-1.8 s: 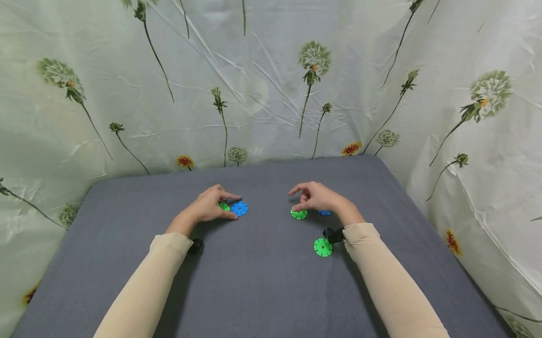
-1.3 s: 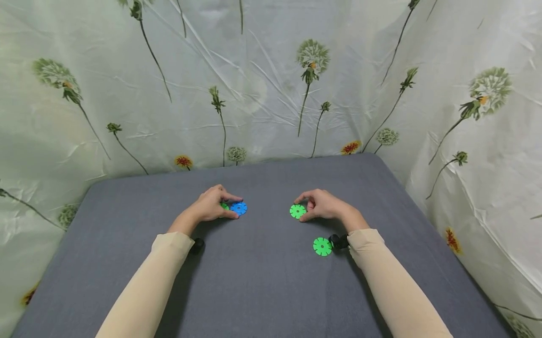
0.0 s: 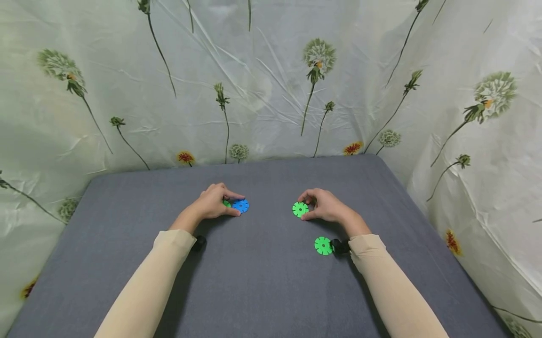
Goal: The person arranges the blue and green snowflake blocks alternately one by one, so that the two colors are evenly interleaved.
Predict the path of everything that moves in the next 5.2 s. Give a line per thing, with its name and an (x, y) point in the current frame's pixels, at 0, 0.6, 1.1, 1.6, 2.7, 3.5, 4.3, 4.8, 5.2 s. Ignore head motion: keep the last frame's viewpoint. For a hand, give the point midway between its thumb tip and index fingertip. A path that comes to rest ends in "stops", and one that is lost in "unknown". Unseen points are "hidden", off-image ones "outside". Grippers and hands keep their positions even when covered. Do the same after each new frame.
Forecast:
green snowflake block: (301, 209) (302, 209) (301, 211) (301, 211) (289, 203) (274, 203) (263, 204) stops
right hand: (297, 212) (296, 213) (296, 214) (297, 214) (284, 206) (269, 206) (257, 207) stops

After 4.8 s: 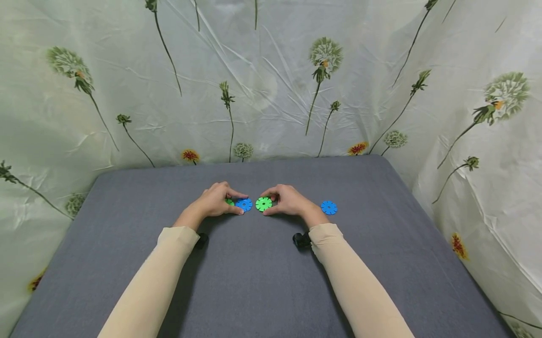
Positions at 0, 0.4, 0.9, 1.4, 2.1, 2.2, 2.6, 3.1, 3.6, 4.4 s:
left hand: (243, 205) (243, 205) (244, 205) (244, 205) (257, 205) (259, 205) (262, 205) stops
right hand: (258, 206) (258, 207) (258, 206) (258, 205) (279, 201) (283, 201) (303, 199) (323, 204) (326, 206) (327, 208)

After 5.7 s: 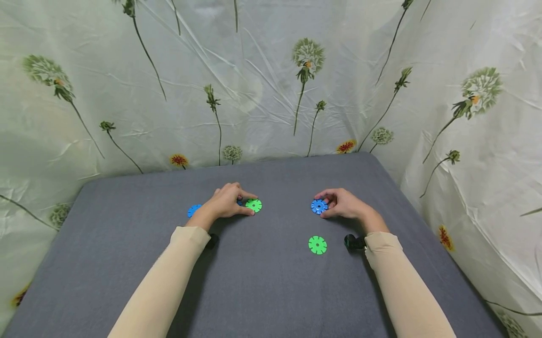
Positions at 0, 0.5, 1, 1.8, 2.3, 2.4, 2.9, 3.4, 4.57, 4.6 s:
blue snowflake block: (319, 207) (319, 206) (314, 202) (290, 201) (279, 203) (277, 203) stops
right hand: (317, 209) (316, 208) (311, 205) (286, 204) (274, 205) (272, 205) (267, 206) (268, 205) (291, 212) (292, 213)

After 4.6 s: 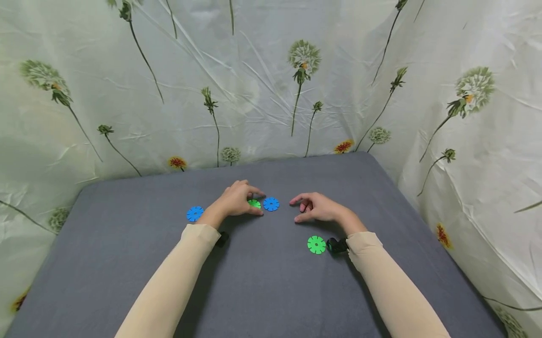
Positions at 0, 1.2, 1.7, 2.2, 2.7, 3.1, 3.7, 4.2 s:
right hand: (290, 213) (311, 246) (311, 249) (313, 249) (314, 249) (314, 248) (312, 248) (310, 242)

